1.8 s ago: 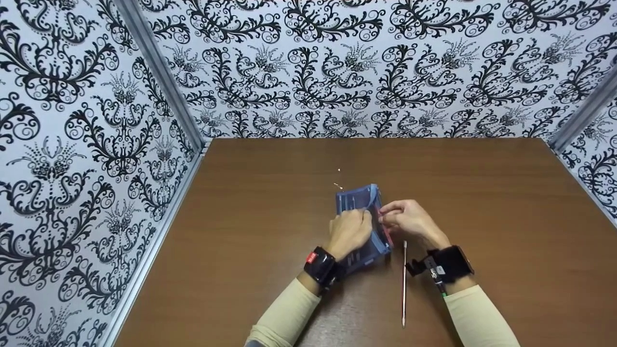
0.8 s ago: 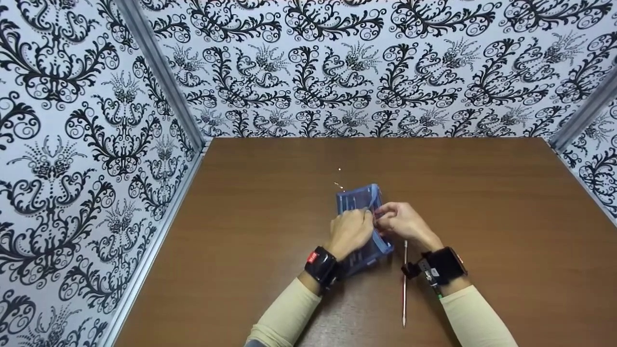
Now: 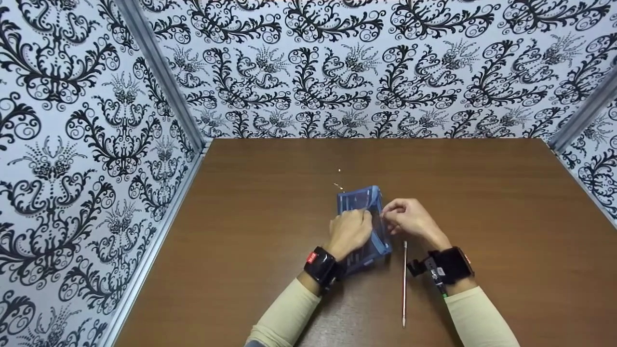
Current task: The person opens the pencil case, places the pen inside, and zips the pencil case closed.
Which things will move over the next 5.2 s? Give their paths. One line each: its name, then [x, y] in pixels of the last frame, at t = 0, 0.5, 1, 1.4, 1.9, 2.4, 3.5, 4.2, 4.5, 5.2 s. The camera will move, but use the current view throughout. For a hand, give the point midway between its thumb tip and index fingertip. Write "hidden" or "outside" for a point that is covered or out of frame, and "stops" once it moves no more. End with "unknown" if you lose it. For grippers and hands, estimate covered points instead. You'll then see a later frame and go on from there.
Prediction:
red striped pencil with white end: [404, 283] [404, 283] [404, 283] [404, 283] [404, 284] [404, 284] [411, 278] [412, 270] [413, 263] [410, 251]
right hand: [385, 219] [399, 217] [404, 229] [407, 236] [411, 245] [411, 253] [408, 249] [406, 242] [406, 235] [409, 224]

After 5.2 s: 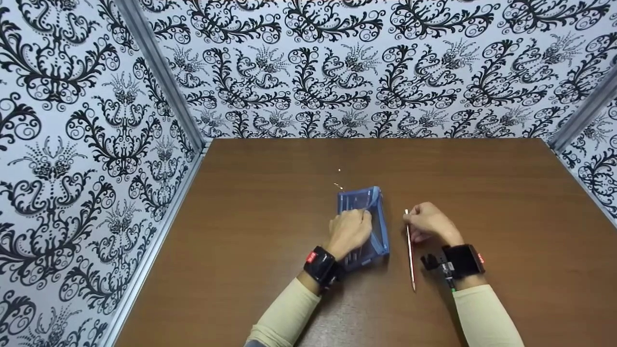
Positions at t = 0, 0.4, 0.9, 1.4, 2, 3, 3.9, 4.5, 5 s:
red striped pencil with white end: [410, 251] [409, 240] [407, 229] [408, 225] [408, 223] [410, 218] [409, 215] [405, 215] [400, 216]
right hand: [409, 224] [412, 215] [419, 206] [422, 202] [423, 201] [426, 196] [425, 195] [420, 196] [415, 199]

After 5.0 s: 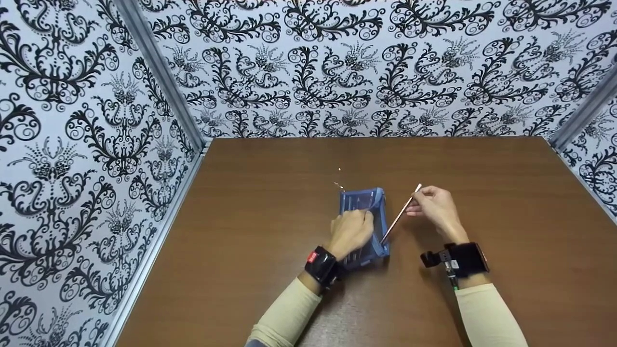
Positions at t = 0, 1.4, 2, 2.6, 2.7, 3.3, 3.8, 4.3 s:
red striped pencil with white end: [400, 215] [382, 226] [380, 229] [381, 228] [380, 228] [378, 229] [373, 228] [371, 225]
right hand: [416, 198] [393, 209] [391, 211] [391, 212] [391, 212] [389, 216] [389, 211] [388, 220]

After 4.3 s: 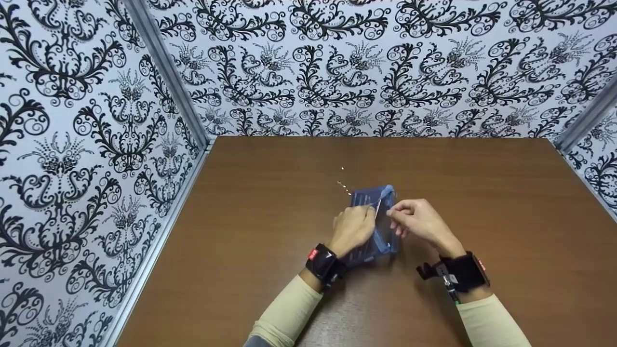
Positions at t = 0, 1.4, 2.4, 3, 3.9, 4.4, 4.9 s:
blue mesh pencil case: [372, 227] [365, 217] [368, 206] [370, 203] [375, 214] [378, 216] [380, 218]
red striped pencil with white end: [373, 225] [365, 215] [367, 203] [370, 202] [372, 213] [374, 218] [375, 219]
left hand: [373, 218] [357, 204] [355, 198] [357, 201] [340, 194] [341, 199] [342, 201]
right hand: [390, 219] [379, 239] [384, 217] [392, 216] [412, 227] [422, 220] [424, 214]

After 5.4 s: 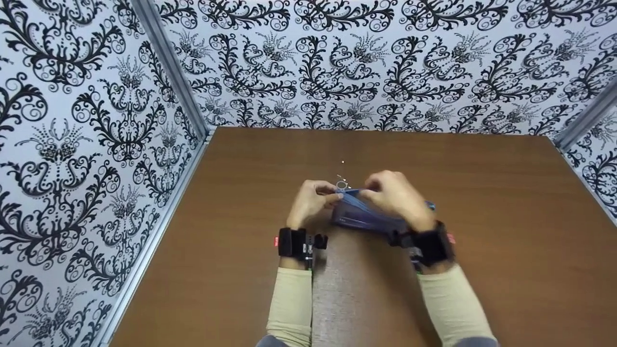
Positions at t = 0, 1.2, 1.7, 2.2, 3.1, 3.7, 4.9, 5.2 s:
left hand: [343, 198] [342, 198] [339, 197] [339, 197] [335, 195] stops
right hand: [364, 194] [347, 188] [357, 189] [359, 190] [376, 192] [382, 192] [396, 192] [400, 191]

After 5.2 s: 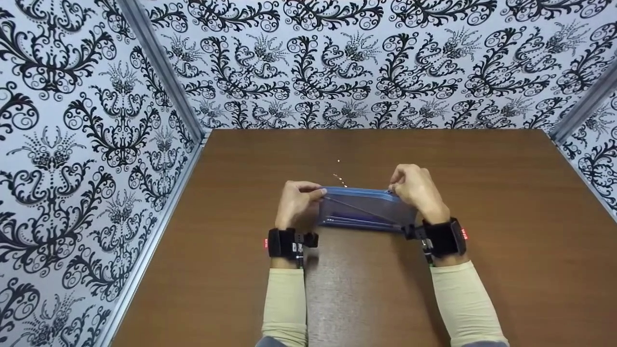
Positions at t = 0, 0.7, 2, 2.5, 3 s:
right hand: [394, 189] [402, 189] [416, 187] [411, 182] [408, 181]

